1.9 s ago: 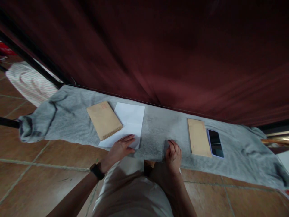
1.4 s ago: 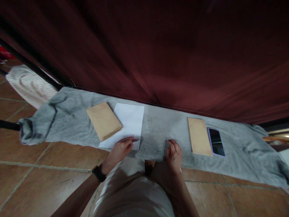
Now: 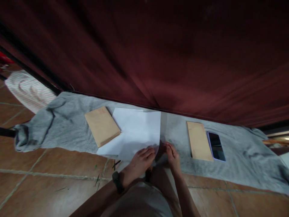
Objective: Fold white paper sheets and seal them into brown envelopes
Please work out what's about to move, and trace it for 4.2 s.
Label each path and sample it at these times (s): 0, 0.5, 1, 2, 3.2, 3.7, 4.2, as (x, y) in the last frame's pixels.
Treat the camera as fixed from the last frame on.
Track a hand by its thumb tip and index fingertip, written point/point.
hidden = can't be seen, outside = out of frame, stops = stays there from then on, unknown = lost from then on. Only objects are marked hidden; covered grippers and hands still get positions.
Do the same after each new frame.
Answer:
white paper sheet: (142, 133) (165, 139) (163, 135) stops
left hand: (152, 158)/(157, 158) (164, 161)/(165, 151) (164, 165)/(165, 151) (166, 164)/(168, 151) (166, 143)/(168, 135) (162, 130)/(164, 123) (168, 130)/(170, 124)
right hand: (168, 148)/(164, 144) (177, 145)/(175, 142) (178, 140)/(179, 134) (172, 137)/(173, 130) (165, 150)/(165, 140) stops

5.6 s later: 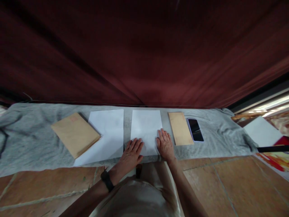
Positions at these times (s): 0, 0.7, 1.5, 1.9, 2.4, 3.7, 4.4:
white paper sheet: (147, 131) (146, 133) (146, 130) (146, 128) (146, 126) (146, 124) (146, 124)
left hand: (141, 155)/(143, 145) (135, 155)/(143, 151) (130, 139)/(129, 143) (130, 133)/(129, 136) (130, 130)/(129, 132) (131, 122)/(130, 124) (132, 119)/(130, 120)
right hand: (158, 139)/(159, 131) (157, 155)/(152, 149) (161, 137)/(160, 139) (159, 132)/(160, 136) (158, 129)/(161, 133) (158, 122)/(161, 126) (157, 119)/(161, 122)

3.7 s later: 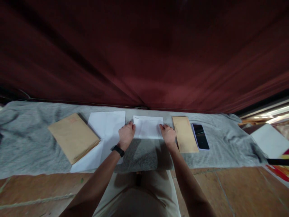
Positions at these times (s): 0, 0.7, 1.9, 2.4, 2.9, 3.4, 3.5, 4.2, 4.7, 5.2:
white paper sheet: (148, 127) (148, 127) (148, 127) (148, 128) (148, 128) (148, 127) (148, 128) (149, 127) (151, 130) (148, 142)
left hand: (133, 125)/(131, 127) (134, 122)/(132, 123) (147, 127)/(146, 120) (144, 127)/(141, 119) (143, 126)/(140, 119) (149, 128)/(148, 120) (146, 127)/(144, 119) (142, 128)/(138, 120) (137, 129)/(136, 120) (146, 163)/(150, 152)
right hand: (161, 126)/(164, 130) (161, 123)/(164, 126) (150, 128)/(151, 121) (156, 126)/(159, 119) (152, 127)/(153, 120) (153, 128)/(154, 121) (153, 127)/(154, 120) (153, 119)/(153, 115) (159, 124)/(160, 127) (159, 147)/(158, 150)

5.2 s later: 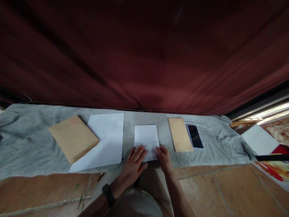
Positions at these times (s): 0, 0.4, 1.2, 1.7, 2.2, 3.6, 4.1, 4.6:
white paper sheet: (146, 142) (147, 142) (146, 143) (146, 143) (146, 143) (148, 133) (141, 143) (143, 140)
left hand: (144, 162)/(147, 151) (139, 162)/(146, 153) (139, 163)/(146, 153) (138, 162)/(143, 153) (147, 157)/(146, 144) (146, 143)/(147, 138) (137, 147)/(136, 144) (138, 146)/(133, 139)
right hand: (157, 146)/(156, 149) (145, 150)/(141, 144) (141, 133)/(139, 125) (150, 154)/(150, 144) (151, 155)/(150, 144) (166, 147)/(162, 144) (152, 141)/(150, 139) (155, 141)/(155, 134)

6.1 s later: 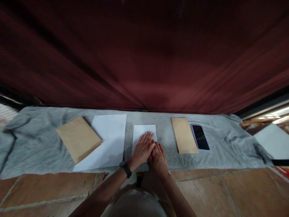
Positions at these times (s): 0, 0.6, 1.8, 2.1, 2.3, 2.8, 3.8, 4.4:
white paper sheet: (145, 141) (145, 141) (145, 141) (145, 141) (145, 141) (145, 141) (145, 142) (142, 131)
left hand: (152, 145)/(152, 135) (152, 138)/(153, 130) (146, 163)/(147, 147) (144, 162)/(147, 147) (144, 162)/(147, 148) (146, 162)/(146, 149) (136, 132)/(135, 127) (136, 121)/(135, 121)
right hand: (150, 154)/(150, 144) (151, 154)/(150, 144) (152, 160)/(152, 148) (152, 163)/(152, 150) (155, 153)/(154, 145) (148, 152)/(148, 143) (156, 131)/(155, 129) (157, 123)/(157, 122)

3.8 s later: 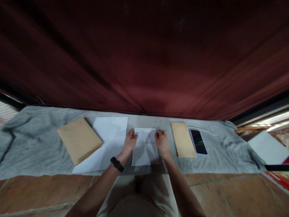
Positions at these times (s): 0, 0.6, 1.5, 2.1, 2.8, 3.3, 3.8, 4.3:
white paper sheet: (145, 145) (144, 133) (148, 153) (148, 147) (148, 145) stops
left hand: (137, 135)/(136, 130) (139, 123)/(138, 124) (134, 172)/(140, 169) (137, 151)/(137, 156) (139, 143)/(138, 143) (139, 139)/(137, 139) (140, 140)/(136, 138) (151, 155)/(151, 144)
right hand: (156, 135)/(155, 132) (158, 126)/(158, 126) (163, 171)/(154, 165) (158, 153)/(157, 156) (158, 147)/(159, 149) (158, 143)/(160, 145) (158, 142)/(160, 142) (158, 142)/(160, 141)

